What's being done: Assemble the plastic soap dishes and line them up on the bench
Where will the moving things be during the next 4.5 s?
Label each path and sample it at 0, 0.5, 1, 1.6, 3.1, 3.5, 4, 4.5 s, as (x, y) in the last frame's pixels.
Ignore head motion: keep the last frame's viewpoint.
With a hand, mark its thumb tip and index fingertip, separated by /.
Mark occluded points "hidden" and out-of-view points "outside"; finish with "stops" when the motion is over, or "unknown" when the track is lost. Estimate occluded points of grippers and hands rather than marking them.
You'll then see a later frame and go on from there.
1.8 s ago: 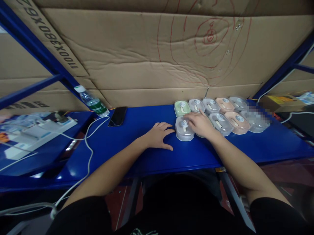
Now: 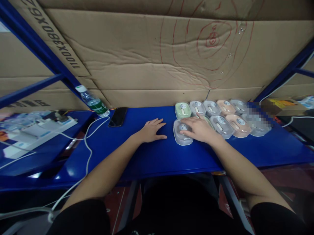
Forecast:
clear plastic soap dish lid: (183, 130) (179, 134) (177, 133) (177, 127) (141, 113) (136, 112) (132, 112) (129, 113)
lavender slotted soap tray: (183, 133) (180, 138) (177, 136) (176, 136) (176, 136) (176, 136) (176, 135) (174, 133)
left hand: (167, 138)/(166, 124) (168, 141)/(167, 118) (170, 140)/(172, 122) (167, 134)/(168, 116) (145, 121)/(143, 122) (144, 120)/(140, 120) (139, 119)/(136, 115) (149, 118)/(146, 110)
right hand: (181, 131)/(178, 123) (179, 141)/(175, 125) (180, 147)/(173, 125) (179, 137)/(174, 121) (184, 123)/(182, 121) (183, 126)/(181, 124) (179, 140)/(177, 129) (180, 144)/(174, 134)

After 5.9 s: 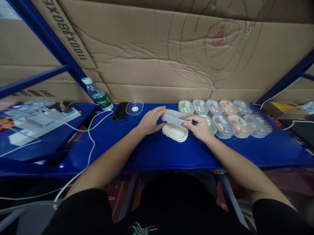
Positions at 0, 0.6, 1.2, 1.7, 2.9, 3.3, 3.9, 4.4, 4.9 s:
lavender slotted soap tray: (175, 118) (179, 116) (156, 97) (155, 109) (148, 108) (148, 108) (148, 108) (148, 108) (152, 108)
cream soap dish base: (175, 132) (175, 132) (175, 132) (171, 128) (166, 117) (165, 112) (166, 109) stops
clear plastic soap dish lid: (208, 122) (208, 122) (208, 122) (208, 122) (208, 122) (208, 122) (202, 126) (193, 128) (193, 127)
green slotted soap tray: (209, 125) (209, 125) (209, 125) (209, 125) (209, 125) (209, 125) (202, 130) (192, 131) (193, 131)
left hand: (166, 123)/(167, 111) (165, 119)/(167, 108) (159, 113)/(156, 112) (157, 117)/(155, 117) (165, 126)/(165, 123) (159, 119)/(163, 117) (165, 124)/(166, 121) (141, 105)/(134, 104) (144, 108)/(136, 106)
right hand: (182, 124)/(182, 122) (194, 110)/(188, 116) (182, 124)/(181, 118) (181, 137)/(171, 129) (174, 140)/(167, 134) (177, 135)/(171, 129) (187, 125)/(188, 115) (182, 131)/(179, 119) (182, 130)/(179, 119)

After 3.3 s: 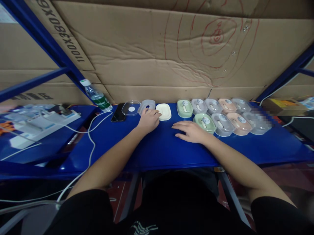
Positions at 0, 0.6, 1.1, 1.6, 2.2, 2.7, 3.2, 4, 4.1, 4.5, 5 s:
clear plastic soap dish lid: (204, 121) (200, 125) (191, 126) (191, 126) (190, 126) (190, 126) (182, 128) (182, 119) (182, 117) (175, 107) (132, 97)
green slotted soap tray: (204, 124) (201, 128) (191, 129) (191, 129) (191, 129) (191, 129) (182, 130) stops
left hand: (159, 119)/(162, 117) (165, 124)/(165, 120) (140, 105)/(133, 104) (143, 108)/(135, 107) (165, 125)/(166, 119) (166, 125)/(166, 118) (168, 128)/(169, 117) (171, 131)/(175, 117) (171, 130)/(175, 119) (166, 120)/(162, 117) (138, 105)/(133, 107)
right hand: (176, 134)/(170, 128) (186, 124)/(187, 115) (182, 130)/(178, 118) (182, 129)/(178, 118) (181, 130)/(178, 119) (184, 128)/(182, 116) (181, 136)/(178, 120) (184, 126)/(182, 115) (190, 121)/(186, 117) (195, 108)/(190, 105) (187, 116)/(188, 112)

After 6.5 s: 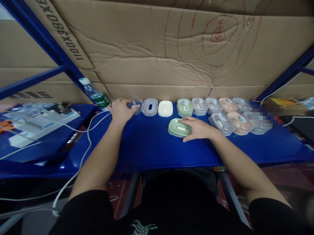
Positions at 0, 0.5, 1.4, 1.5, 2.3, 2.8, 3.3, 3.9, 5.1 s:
green slotted soap tray: (180, 128) (176, 126) (182, 119) (183, 119) (147, 101) (151, 104) stops
left hand: (140, 105)/(132, 105) (171, 136)/(174, 115) (165, 121)/(173, 117) (166, 122)/(173, 119) (151, 110)/(143, 107) (152, 113)/(147, 109) (151, 113)/(150, 109) (153, 114)/(149, 106) (151, 115)/(147, 108)
right hand: (183, 142)/(178, 122) (179, 137)/(174, 123) (189, 115)/(185, 120) (191, 113)/(186, 121) (186, 113)/(187, 116) (184, 115)/(186, 118) (184, 116)/(185, 118) (174, 126)/(171, 119) (163, 122)/(162, 112)

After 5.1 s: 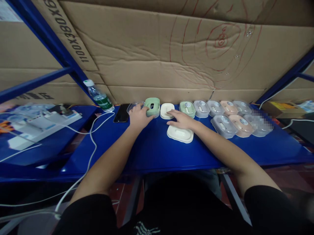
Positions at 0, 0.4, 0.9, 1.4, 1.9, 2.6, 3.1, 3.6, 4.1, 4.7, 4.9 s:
cream soap dish base: (180, 133) (178, 132) (180, 123) (183, 117) (168, 108) stops
clear plastic soap dish lid: (187, 108) (187, 108) (187, 108) (187, 108) (187, 108) (187, 108) (187, 108) (187, 108) (189, 108) (190, 117) (189, 119)
green slotted soap tray: (187, 110) (187, 110) (187, 110) (187, 110) (187, 110) (187, 110) (187, 110) (187, 110) (189, 111) (190, 120) (188, 121)
left hand: (154, 117)/(149, 110) (159, 115)/(156, 110) (170, 127)/(173, 118) (172, 126)/(171, 126) (166, 116)/(166, 116) (164, 116)/(167, 117) (164, 116)/(167, 117) (164, 117)/(166, 117) (166, 118)/(167, 116) (169, 123)/(169, 116) (170, 126)/(170, 117)
right hand: (167, 124)/(164, 114) (183, 146)/(175, 127) (182, 125)/(180, 123) (190, 106)/(189, 109) (182, 114)/(183, 112) (186, 112)/(186, 111) (185, 114)/(185, 112) (186, 114)/(185, 112) (185, 115)/(185, 111) (184, 122)/(184, 111) (182, 129)/(182, 114)

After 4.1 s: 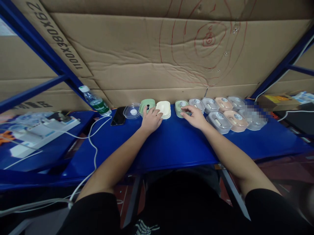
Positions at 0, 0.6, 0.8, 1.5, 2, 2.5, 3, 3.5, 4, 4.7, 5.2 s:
clear plastic soap dish lid: (182, 107) (184, 116) (183, 117) (178, 121) (152, 93) (128, 101) (131, 104) (132, 109) stops
green slotted soap tray: (182, 110) (184, 118) (183, 120) (178, 126) (178, 126) (178, 126) (178, 126) (178, 126) (176, 126) (172, 127) (177, 115)
left hand: (162, 118)/(164, 115) (165, 123)/(165, 116) (166, 125)/(166, 117) (164, 123)/(167, 119) (149, 111)/(145, 108) (131, 109)/(126, 109) (133, 113)/(125, 113) (135, 114)/(126, 114) (142, 110)/(137, 107) (168, 137)/(171, 117) (165, 128)/(167, 117)
right hand: (180, 114)/(180, 110) (179, 121)/(179, 110) (178, 128)/(178, 113) (189, 112)/(178, 116) (197, 95)/(184, 105) (196, 94)/(186, 105) (195, 94)/(186, 105) (193, 98)/(185, 105) (178, 140)/(170, 120) (175, 134)/(168, 121) (183, 110)/(177, 112)

